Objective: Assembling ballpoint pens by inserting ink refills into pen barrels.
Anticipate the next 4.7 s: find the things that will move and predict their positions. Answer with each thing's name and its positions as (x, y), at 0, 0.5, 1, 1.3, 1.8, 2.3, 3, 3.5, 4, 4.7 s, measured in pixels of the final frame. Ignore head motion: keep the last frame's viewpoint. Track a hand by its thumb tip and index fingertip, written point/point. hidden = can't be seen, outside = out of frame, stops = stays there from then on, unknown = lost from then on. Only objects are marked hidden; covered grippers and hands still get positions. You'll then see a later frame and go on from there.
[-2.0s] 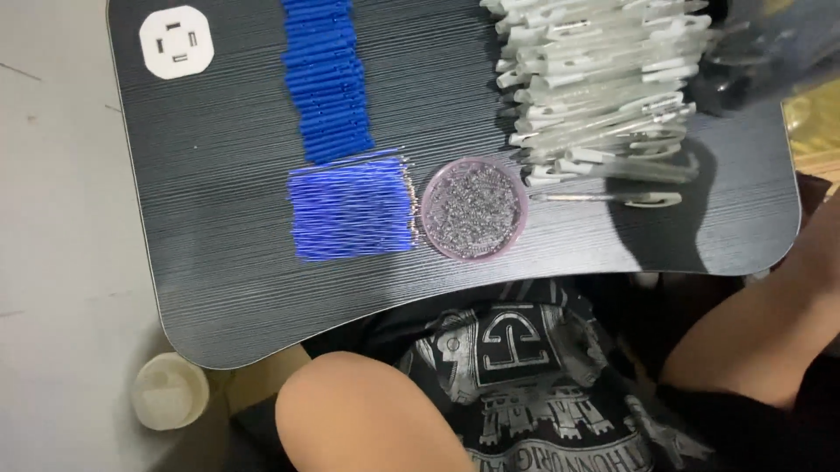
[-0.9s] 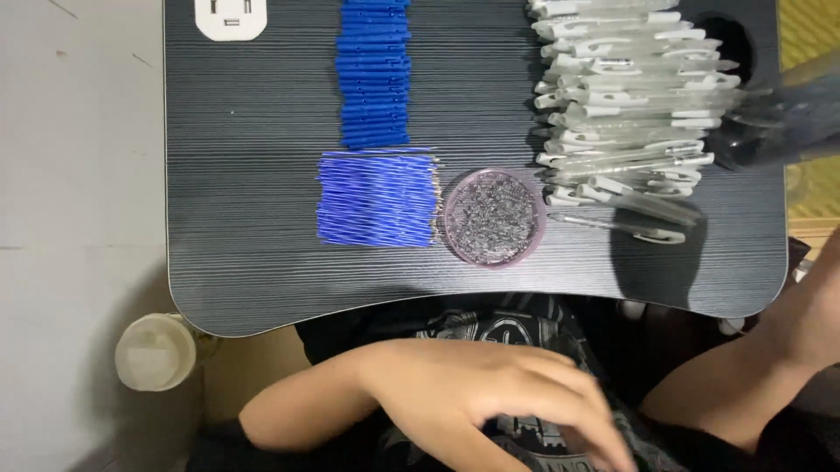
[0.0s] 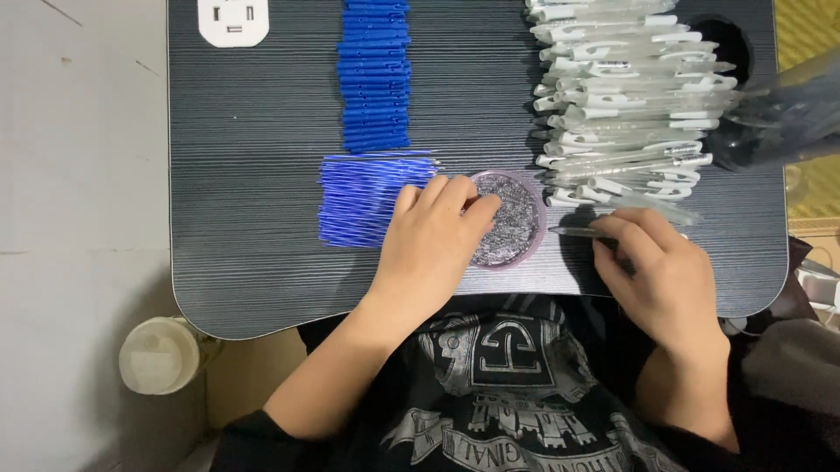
clear pen barrel with white clip: (610, 235) (616, 245) (719, 236) (639, 221) (606, 232) (601, 230) (621, 231) (589, 220) (597, 219) (595, 226)
blue ink refill: hidden hidden hidden hidden hidden (386, 152) (393, 146) (448, 207) (470, 208) (562, 222)
left hand: (476, 225)/(482, 216) (482, 218)/(483, 220) (498, 237)/(496, 234) (505, 246)/(504, 247) (519, 252)/(518, 250) (505, 251)/(503, 233) (347, 156)/(338, 164) (388, 203)/(376, 206) (406, 208)/(394, 211) (396, 174)/(389, 149)
right hand: (601, 244)/(597, 230) (599, 245)/(601, 242) (706, 228)/(697, 230) (667, 211)/(657, 211) (632, 223)/(623, 228) (629, 223)/(614, 222) (650, 218)/(633, 217) (624, 218)/(618, 217) (635, 218)/(626, 217) (637, 226)/(626, 215)

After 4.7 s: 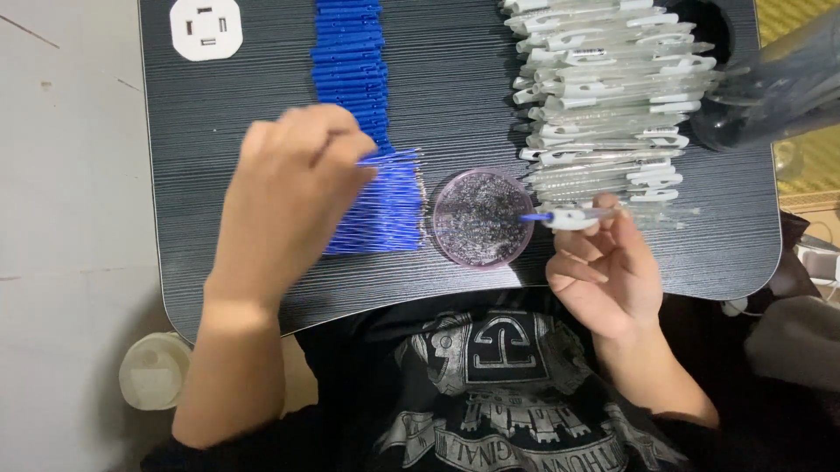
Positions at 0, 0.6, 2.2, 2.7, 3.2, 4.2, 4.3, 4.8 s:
clear pen barrel with white clip: hidden hidden (620, 229) (620, 229) (608, 230) (636, 233) (639, 228) (575, 217)
left hand: (371, 180)/(361, 156) (347, 156)/(339, 153) (414, 234)/(442, 239) (380, 189)/(393, 203) (442, 209)/(441, 206) (478, 214)/(484, 211) (482, 221)/(494, 214) (482, 231)/(493, 225)

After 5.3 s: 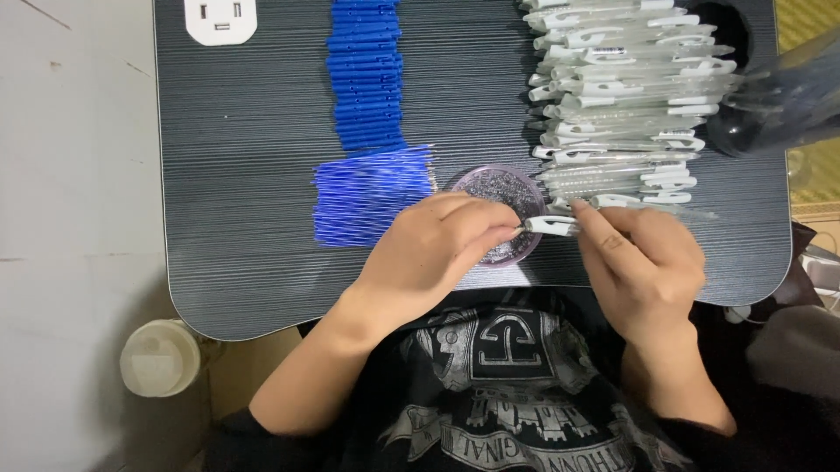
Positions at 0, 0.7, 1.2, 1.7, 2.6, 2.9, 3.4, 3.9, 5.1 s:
clear pen barrel with white clip: (572, 227) (628, 255) (619, 249) (562, 210) (593, 241) (589, 240) (539, 225) (524, 236) (555, 251)
blue ink refill: hidden hidden (378, 155) (447, 206) hidden hidden hidden hidden hidden
blue plastic pen plunger: hidden hidden hidden (377, 150) (377, 150) (384, 146) (465, 210) (483, 234) hidden
left hand: (509, 238)/(514, 224) (390, 166)/(383, 174) (335, 163)/(326, 175) (377, 208)/(363, 213) (372, 161)/(358, 124) (364, 147)/(353, 148) (422, 219)/(434, 209) (438, 234)/(454, 238) (503, 261)/(483, 291)
right hand: (587, 213)/(577, 204) (591, 252)/(600, 239) (588, 245)/(587, 236) (566, 204)/(573, 192) (560, 238)/(568, 232) (556, 239)/(564, 233) (551, 237)/(537, 204) (538, 242)/(529, 216) (560, 236)/(553, 237)

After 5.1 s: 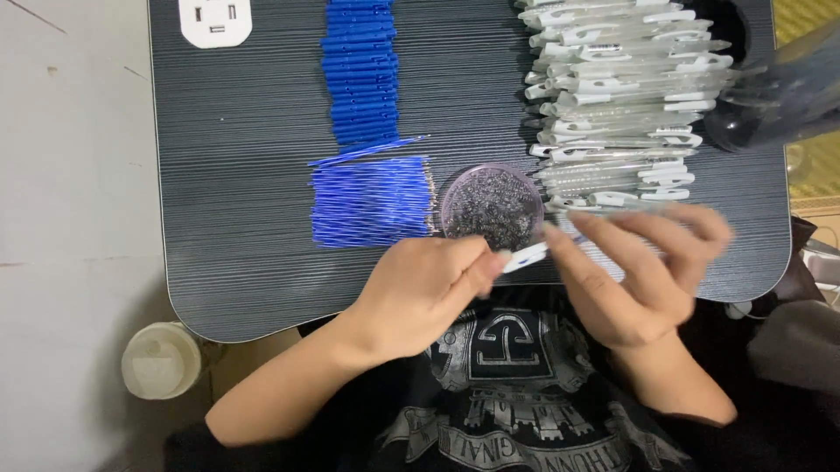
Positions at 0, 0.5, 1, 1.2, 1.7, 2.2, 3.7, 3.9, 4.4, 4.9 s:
clear pen barrel with white clip: (650, 203) (650, 203) (650, 203) (650, 203) (650, 223) (566, 233) (626, 233) (627, 233) (555, 216) (549, 233)
blue ink refill: hidden hidden hidden hidden hidden hidden (380, 154) (389, 155) (461, 206) (483, 234)
left hand: (499, 260)/(480, 290) (458, 260)/(453, 287) (474, 246)/(451, 274) (479, 231)/(480, 232) (486, 223)/(474, 221) (493, 234)/(486, 233) (339, 163)/(321, 164) (351, 157)/(329, 170) (410, 199)/(384, 209) (465, 248)/(447, 238)

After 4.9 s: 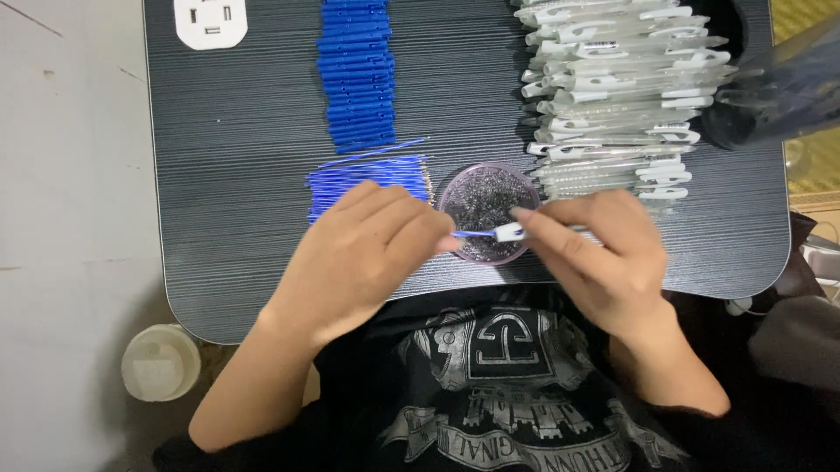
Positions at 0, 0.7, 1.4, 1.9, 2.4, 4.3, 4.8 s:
clear pen barrel with white clip: (541, 232) (560, 240) (558, 240) (553, 219) (520, 233) hidden hidden
clear pen barrel with white clip: hidden hidden hidden hidden hidden (603, 203) (594, 217)
blue plastic pen plunger: hidden hidden hidden (444, 175) (485, 231) hidden hidden
left hand: (459, 247)/(441, 238) (387, 117)/(372, 45) (371, 127)/(354, 114) (423, 180)/(416, 178) (465, 232)/(466, 230) (482, 235)/(465, 251) (484, 219)/(478, 218)
right hand: (526, 226)/(521, 214) (542, 246)/(548, 230) (543, 248)/(547, 230) (559, 223)/(550, 199) (522, 242)/(519, 217) (705, 159)/(696, 165) (602, 219)/(610, 211)

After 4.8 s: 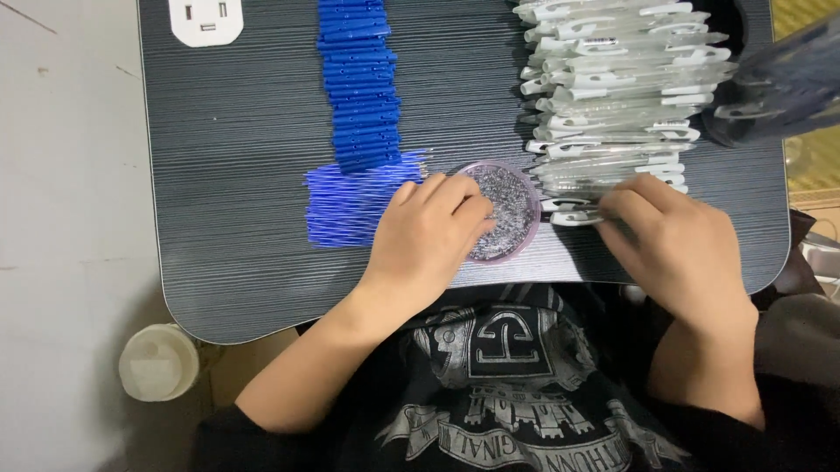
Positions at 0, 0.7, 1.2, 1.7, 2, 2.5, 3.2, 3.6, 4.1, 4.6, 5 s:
clear pen barrel with white clip: (595, 216) (551, 225) (562, 212) (565, 210) (566, 211) (565, 210) (542, 237) (606, 223) (594, 223) stops
blue plastic pen plunger: hidden hidden hidden hidden hidden hidden (373, 164) (373, 164) (374, 163) (336, 132) (301, 105)
left hand: (484, 218)/(479, 218) (492, 219)/(495, 209) (484, 221)/(492, 222) (489, 228)/(485, 203) (496, 214)/(483, 214) (496, 217)/(499, 211) (509, 245)/(514, 207) (353, 159)/(352, 167) (357, 165)/(346, 172) (336, 133)/(334, 135) (327, 166)/(321, 160)
right hand: (603, 218)/(610, 210) (559, 216)/(561, 214) (571, 208)/(574, 206) (573, 208)/(577, 207) (573, 209)/(575, 208) (572, 210)/(575, 207) (552, 225)/(547, 220) (586, 226)/(591, 230) (580, 225)/(581, 223) stops

